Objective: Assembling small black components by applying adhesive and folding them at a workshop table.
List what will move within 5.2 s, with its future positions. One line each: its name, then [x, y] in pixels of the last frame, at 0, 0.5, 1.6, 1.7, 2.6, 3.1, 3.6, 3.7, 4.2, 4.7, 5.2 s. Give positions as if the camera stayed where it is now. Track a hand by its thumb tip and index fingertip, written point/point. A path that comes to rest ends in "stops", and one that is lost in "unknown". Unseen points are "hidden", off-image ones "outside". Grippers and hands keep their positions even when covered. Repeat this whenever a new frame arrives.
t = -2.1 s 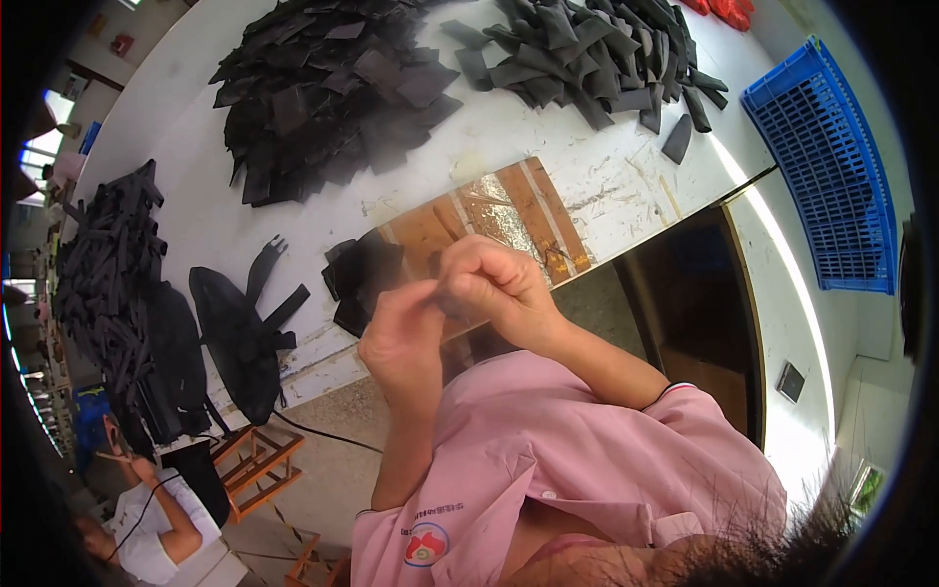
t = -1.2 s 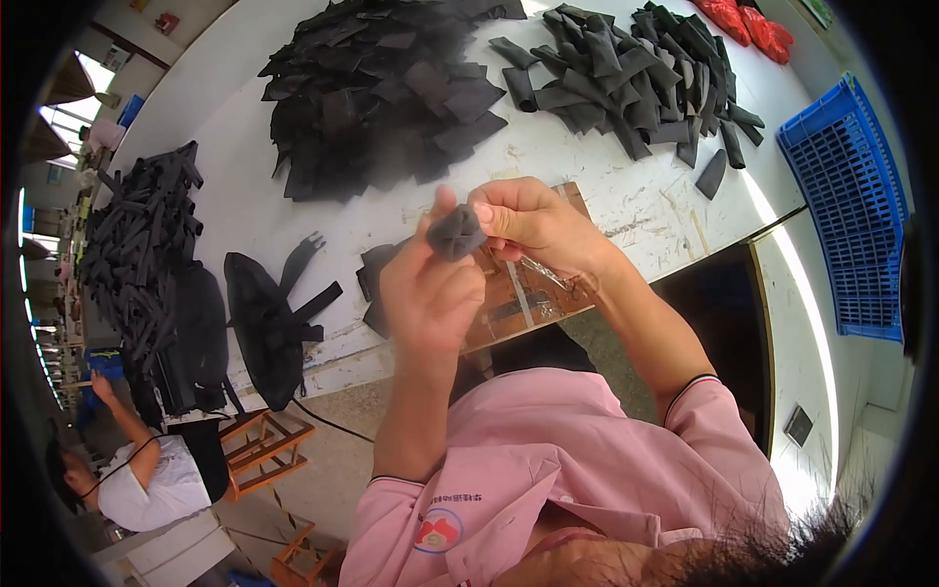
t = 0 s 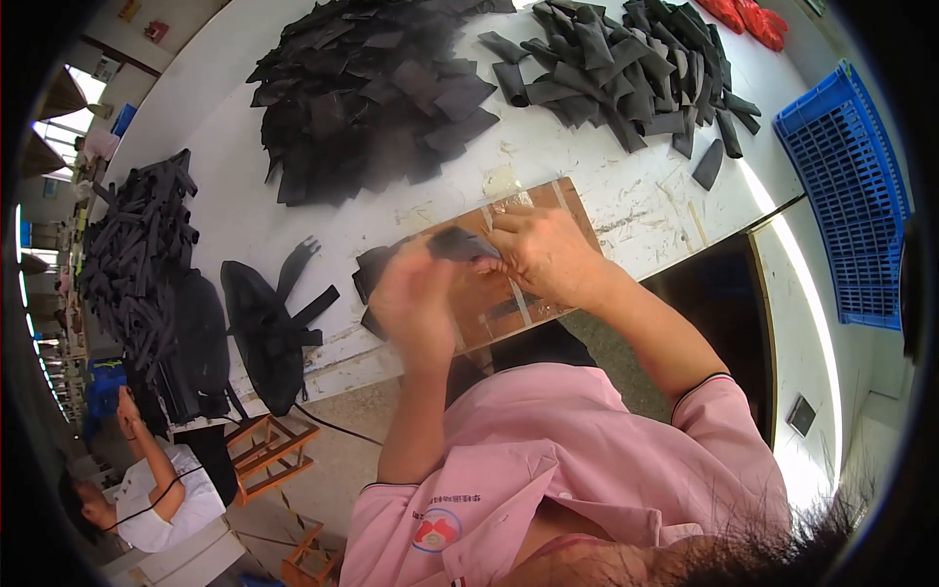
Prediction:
small black fabric sleeve: [461, 245] [492, 237] [514, 70] hidden hidden hidden hidden hidden hidden hidden hidden
small black fabric sleeve: hidden hidden hidden hidden [390, 272] [390, 289] [406, 311] [410, 323] [431, 332] [463, 325] [465, 244]
left hand: [445, 261]/[439, 248] [513, 250]/[504, 231] [369, 243]/[366, 233] [371, 249]/[361, 238] [352, 274]/[351, 278] [333, 282]/[333, 267] [397, 323]/[393, 318] [412, 326]/[406, 326] [421, 329]/[413, 320] [456, 337]/[448, 314] [436, 248]/[454, 209]
right hand: [482, 273]/[495, 252] [488, 267]/[499, 261] [524, 96]/[514, 157] [547, 89]/[517, 133] [408, 303]/[425, 276] [402, 289]/[405, 276] [408, 316]/[415, 296] [415, 332]/[417, 318] [442, 328]/[443, 330] [474, 309]/[477, 317] [474, 208]/[490, 240]

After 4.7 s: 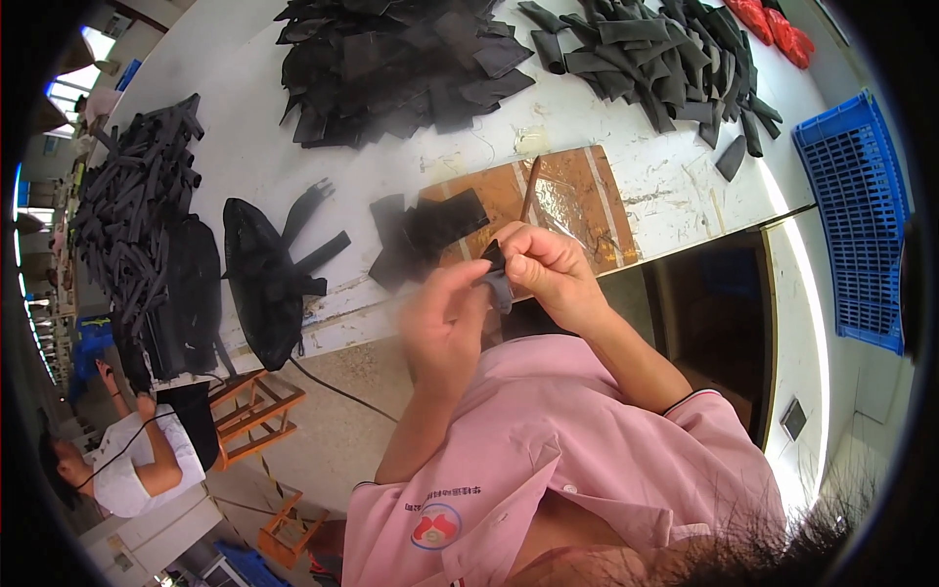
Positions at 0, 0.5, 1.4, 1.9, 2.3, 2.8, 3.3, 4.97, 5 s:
small black fabric sleeve: [497, 277] [520, 184] [487, 174] [529, 190] [534, 196] [533, 200] [496, 202] hidden hidden
left hand: [487, 291]/[482, 265] [491, 182]/[515, 143] [468, 183]/[470, 174] [553, 197]/[546, 185] [543, 194]/[539, 169] [531, 190]/[533, 159] [459, 191]/[466, 177] [498, 273]/[489, 273] [491, 271]/[484, 271]
right hand: [512, 260]/[513, 271] [532, 148]/[541, 186] [521, 202]/[542, 185] [527, 220]/[536, 218] [526, 218]/[536, 213] [526, 217]/[535, 211] [519, 224]/[541, 219] [506, 284]/[507, 263] [504, 283]/[505, 262]

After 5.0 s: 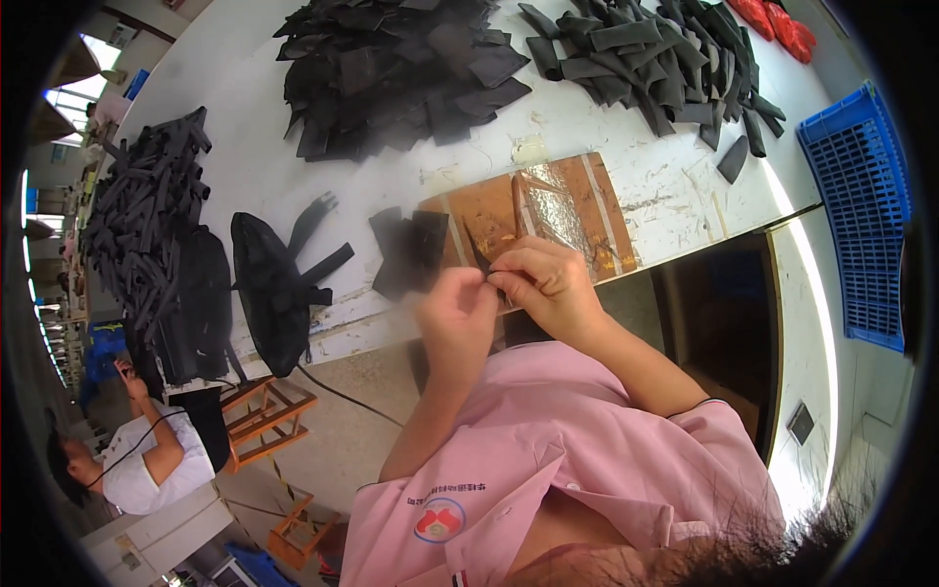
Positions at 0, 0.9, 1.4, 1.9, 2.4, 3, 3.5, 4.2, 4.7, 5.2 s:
small black fabric sleeve: [481, 261] [514, 300] [517, 261] [509, 212] [485, 204] [526, 204] [491, 212] hidden hidden hidden
left hand: [486, 280]/[479, 280] [496, 301]/[489, 266] [504, 262]/[490, 243] [487, 210]/[499, 189] [466, 212]/[468, 200] [539, 204]/[537, 190] [444, 204]/[459, 192] [436, 219]/[415, 216] [409, 255]/[398, 235] [392, 250]/[401, 242]
right hand: [498, 292]/[499, 271] [510, 257]/[510, 272] [523, 244]/[535, 235] [519, 191]/[523, 220] [506, 230]/[526, 211] [517, 229]/[526, 222] [505, 239]/[529, 232] [545, 216]/[543, 252] [458, 255]/[464, 216] [433, 256]/[431, 250]

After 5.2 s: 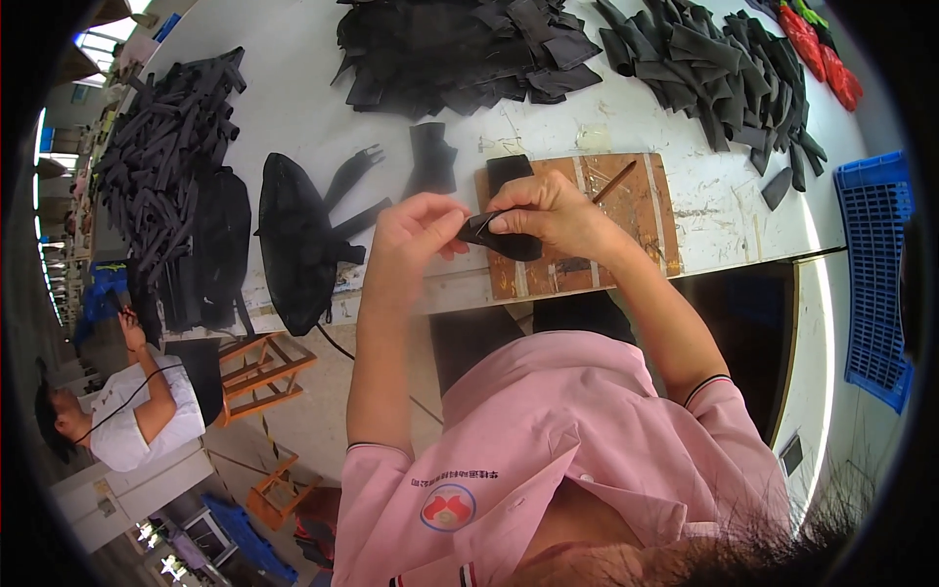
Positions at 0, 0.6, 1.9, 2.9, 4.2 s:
small black fabric sleeve: [500, 235] [456, 209] [511, 209] [544, 219] [568, 249]
left hand: [452, 213]/[460, 207] [411, 214]/[410, 216] [483, 231]/[478, 219] [519, 249]/[517, 235] [550, 234]/[526, 214]
right hand: [493, 227]/[489, 221] [488, 197]/[492, 181] [514, 226]/[516, 240] [547, 250]/[559, 250] [585, 230]/[584, 247]

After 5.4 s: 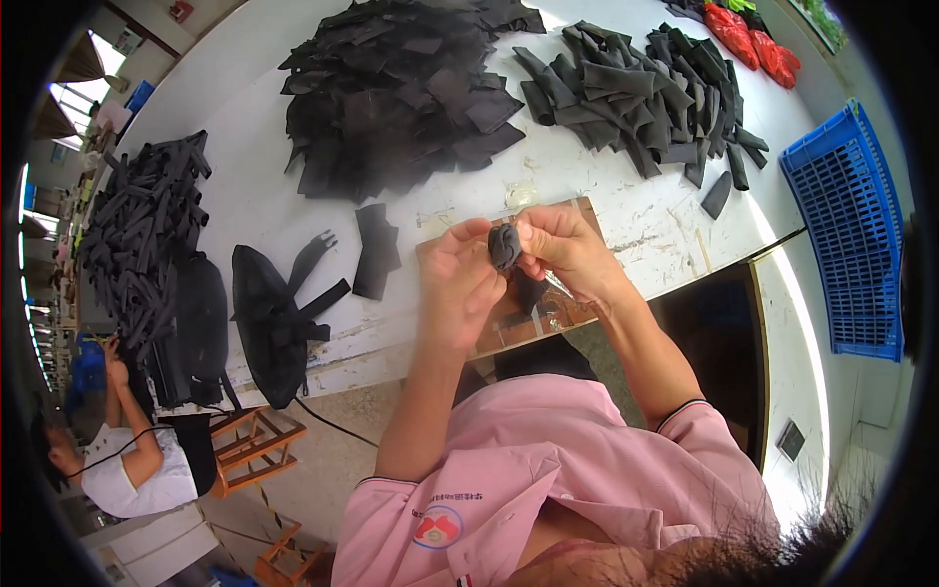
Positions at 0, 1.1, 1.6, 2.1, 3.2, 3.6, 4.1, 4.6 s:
small black fabric sleeve: [503, 245] [508, 249] [494, 250] [523, 239] [509, 251] [482, 252] [508, 253] [531, 233]
left hand: [486, 249]/[488, 223] [483, 249]/[477, 218] [507, 259]/[506, 244] [537, 255]/[532, 246] [505, 253]/[510, 232] [465, 257]/[471, 234] [516, 258]/[515, 238] [526, 241]/[521, 231]
right hand: [515, 226]/[523, 257] [526, 229]/[522, 241] [508, 270]/[528, 260] [516, 273]/[524, 271] [510, 276]/[526, 270] [503, 274]/[529, 272] [507, 279]/[522, 276] [516, 269]/[518, 265]

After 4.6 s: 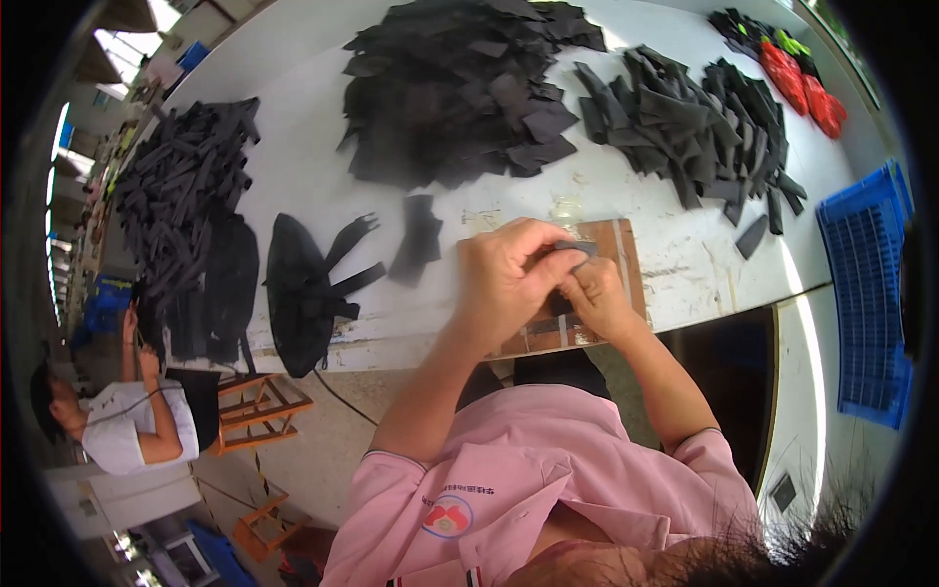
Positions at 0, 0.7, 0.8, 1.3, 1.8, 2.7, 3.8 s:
small black fabric sleeve: [575, 248] [577, 243] [562, 255] [552, 263] [551, 260] [498, 292] [439, 265]
small black fabric sleeve: [559, 299] [559, 299] [559, 299] [559, 299] [559, 299] [526, 327] [486, 321]
left hand: [573, 256]/[569, 246] [543, 239]/[551, 229] [527, 249]/[536, 237] [543, 256]/[549, 240] [551, 245]/[555, 232] [376, 232]/[400, 192] [461, 340]/[462, 336]
right hand: [556, 281]/[558, 277] [569, 263]/[582, 265] [560, 273]/[574, 272] [556, 285]/[582, 288] [549, 287]/[573, 290] [519, 359]/[522, 305] [500, 306]/[488, 309]

